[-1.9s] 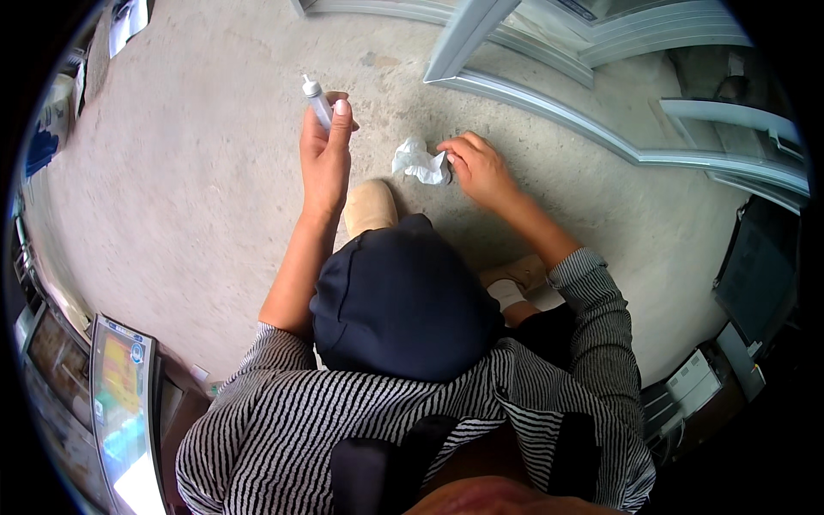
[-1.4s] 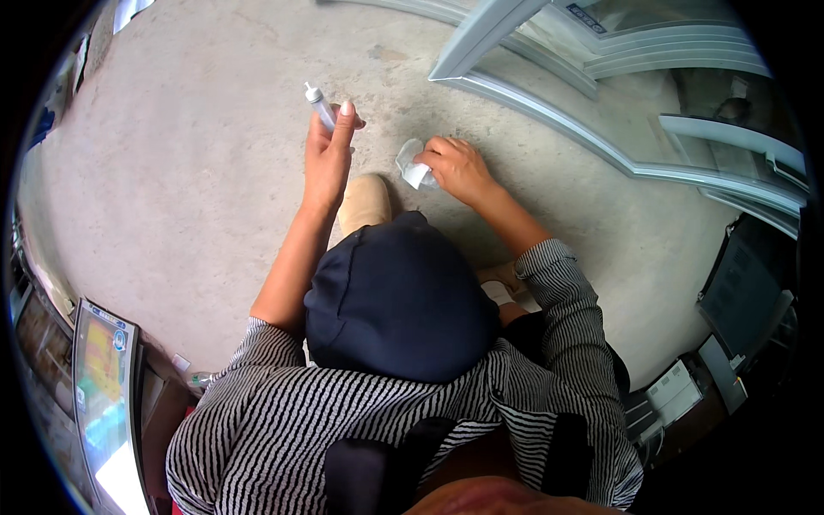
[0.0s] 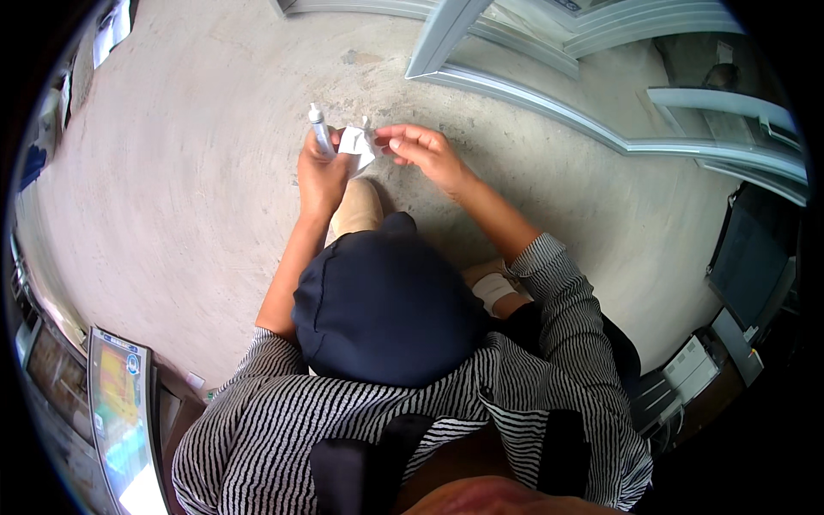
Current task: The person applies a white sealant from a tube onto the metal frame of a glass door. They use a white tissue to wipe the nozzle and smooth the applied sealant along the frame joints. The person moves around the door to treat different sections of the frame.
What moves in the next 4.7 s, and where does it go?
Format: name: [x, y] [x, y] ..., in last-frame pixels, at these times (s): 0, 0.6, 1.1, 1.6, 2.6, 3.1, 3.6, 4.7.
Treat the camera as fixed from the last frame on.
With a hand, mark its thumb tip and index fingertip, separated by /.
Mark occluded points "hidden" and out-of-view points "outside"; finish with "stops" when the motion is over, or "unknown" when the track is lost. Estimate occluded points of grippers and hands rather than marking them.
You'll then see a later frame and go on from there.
white sealant syringe: [323, 136] [271, 138] stops
crumpled white tissue: [359, 147] [308, 125] stops
left hand: [347, 151]/[340, 142] [299, 140]/[278, 114] [303, 137]/[285, 114] stops
right hand: [393, 142]/[378, 137] [434, 79]/[428, 85] [434, 72]/[428, 81] [436, 73]/[431, 80] [433, 71]/[430, 80] [430, 72]/[428, 79] [428, 73]/[426, 79] [418, 74]/[416, 85]

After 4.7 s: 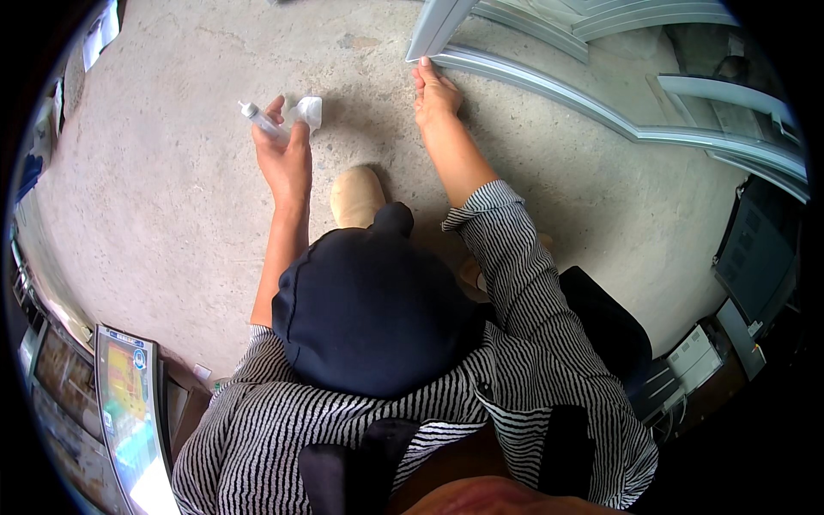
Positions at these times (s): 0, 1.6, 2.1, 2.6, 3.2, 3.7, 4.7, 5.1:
white sealant syringe: [268, 125] [266, 125] [266, 125] [272, 121] [265, 126] [264, 125] [267, 123] [250, 127]
left hand: [299, 122]/[278, 101] [298, 121]/[279, 100] [298, 121]/[277, 101] [299, 116]/[281, 97] [293, 117]/[273, 99] [294, 118]/[273, 101] [296, 116]/[279, 101] [279, 117]/[258, 98]
right hand: [419, 57]/[418, 68] [410, 61]/[416, 66] [401, 67]/[410, 75] [409, 78]/[420, 91] [409, 68]/[428, 80] [411, 66]/[428, 78] [422, 84]/[438, 102] [405, 121]/[425, 125]

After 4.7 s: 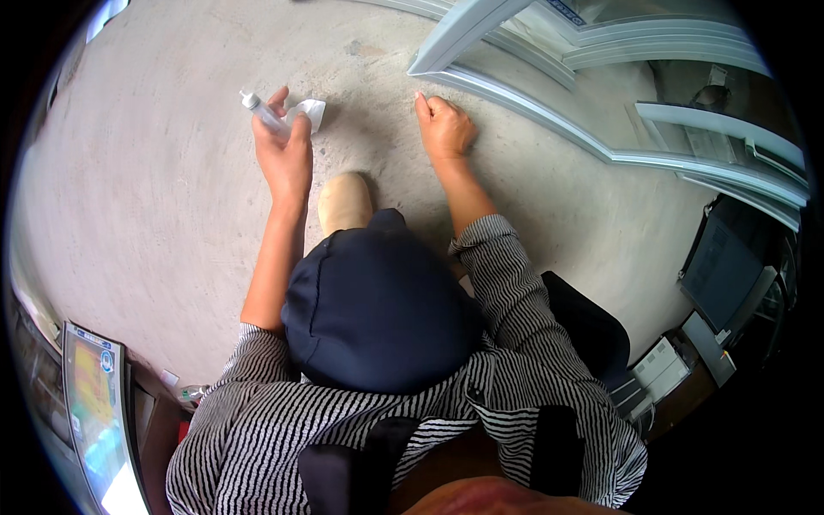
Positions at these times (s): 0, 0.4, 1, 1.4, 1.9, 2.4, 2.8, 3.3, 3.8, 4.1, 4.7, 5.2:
white sealant syringe: [269, 118] [252, 120] [221, 154] [256, 135] [275, 133] [281, 126] [296, 129] [302, 127] [276, 114] [239, 107] [208, 103] [183, 109]
crumpled white tissue: [309, 115] [283, 126] [268, 128] [264, 131] [273, 144] [273, 143] [293, 144] [291, 140] [259, 141] [238, 136] [213, 128] [211, 133]
left hand: [300, 115]/[283, 98] [282, 113]/[263, 92] [253, 142]/[229, 138] [285, 134]/[267, 139] [314, 132]/[289, 136] [320, 120]/[300, 128] [323, 129]/[324, 116] [331, 129]/[316, 124] [309, 127]/[286, 119] [285, 121]/[252, 112] [259, 113]/[227, 116] [240, 88]/[216, 114]
right hand: [418, 97]/[431, 117] [399, 132]/[417, 137] [314, 146]/[324, 118] [301, 156]/[300, 115] [326, 136]/[329, 133] [325, 135]/[329, 132] [340, 127]/[336, 128] [342, 126]/[350, 128] [326, 134]/[329, 132] [302, 129]/[301, 123] [282, 126]/[284, 109] [281, 123]/[280, 118]

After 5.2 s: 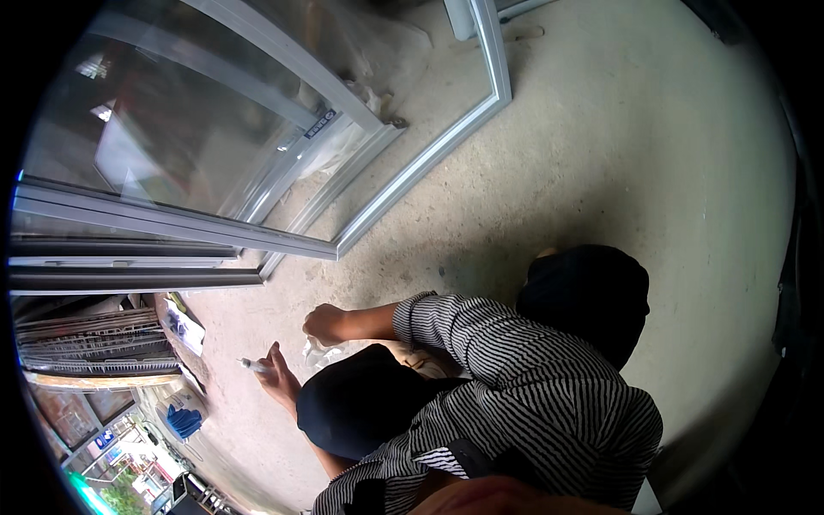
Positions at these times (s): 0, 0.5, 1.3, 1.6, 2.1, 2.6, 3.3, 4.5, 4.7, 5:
white sealant syringe: [259, 368] [248, 367] [285, 339] [303, 371] [337, 422] [392, 479] [419, 459] outside hidden hidden
crumpled white tissue: [321, 351] [323, 316] [321, 314] [323, 316] [327, 319] [327, 319] [327, 319] [203, 477] hidden hidden
left hand: [272, 347]/[274, 360] [256, 351]/[264, 352] [292, 343]/[297, 322] [312, 340]/[314, 329] [342, 422]/[333, 410] [397, 483]/[386, 473] [422, 469]/[417, 464] outside unknown
right hand: [318, 335]/[317, 333] [318, 342]/[324, 328] [532, 298]/[506, 251] [550, 279]/[519, 253] [577, 351]/[562, 340] [388, 346]/[385, 325] [418, 350]/[424, 341] [208, 468]/[203, 439] unknown

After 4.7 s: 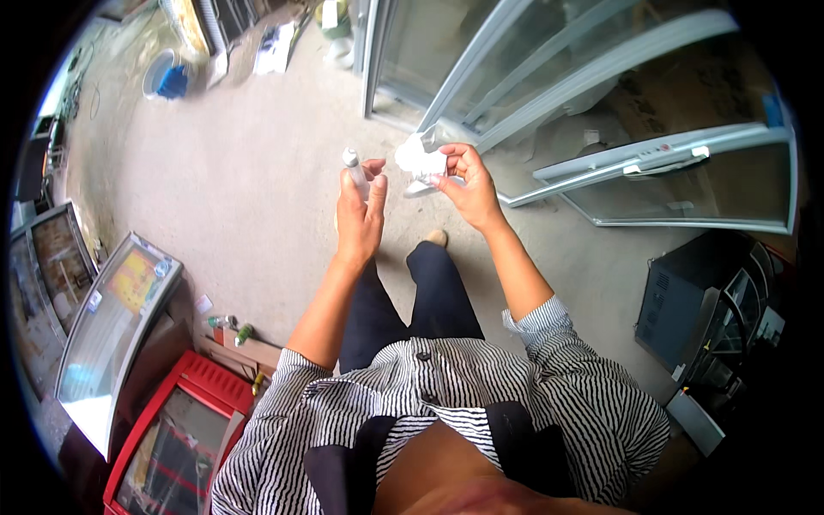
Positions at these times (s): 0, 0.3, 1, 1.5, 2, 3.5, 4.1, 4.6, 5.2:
white sealant syringe: [359, 179] [504, 189] [735, 249] [711, 254] [723, 242] [648, 224] [634, 261] [688, 280] [653, 272]
crumpled white tissue: [420, 161] [551, 237] [703, 269] [738, 278] [746, 264] [688, 288] [664, 310] [709, 249] [680, 255]
left hand: [384, 185]/[377, 171] [529, 232]/[509, 198] [738, 282]/[706, 265] [705, 287]/[708, 228] [707, 257]/[734, 223] [651, 230]/[631, 195] [629, 281]/[618, 241] [690, 300]/[651, 296] [657, 284]/[627, 290]
right hand: [435, 181]/[442, 154] [543, 243]/[575, 198] [713, 279]/[717, 261] [750, 303]/[748, 263] [727, 292]/[750, 249] [678, 281]/[704, 274] [674, 302]/[684, 299] [710, 271]/[707, 254] [692, 285]/[687, 257]

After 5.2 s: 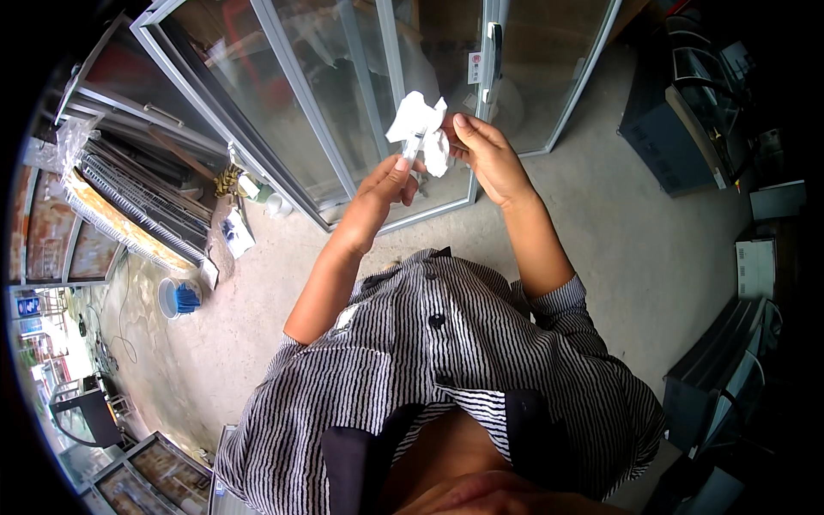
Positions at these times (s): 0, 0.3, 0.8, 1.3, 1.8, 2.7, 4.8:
white sealant syringe: [408, 156] [407, 162] [422, 166] [402, 158] [404, 159] [407, 187] [397, 203]
crumpled white tissue: [422, 129] [423, 136] [442, 141] [416, 155] [367, 136] [367, 166] [373, 168]
left hand: [405, 159]/[423, 175] [399, 158]/[422, 177] [419, 174]/[423, 178] [422, 169]/[414, 145] [358, 144]/[360, 135] [361, 173]/[363, 161] [368, 169]/[373, 167]
right hand: [454, 125]/[438, 120] [444, 142]/[429, 123] [448, 148]/[439, 135] [424, 159]/[419, 144] [418, 189]/[414, 158] [447, 192]/[414, 178] [420, 240]/[404, 220]

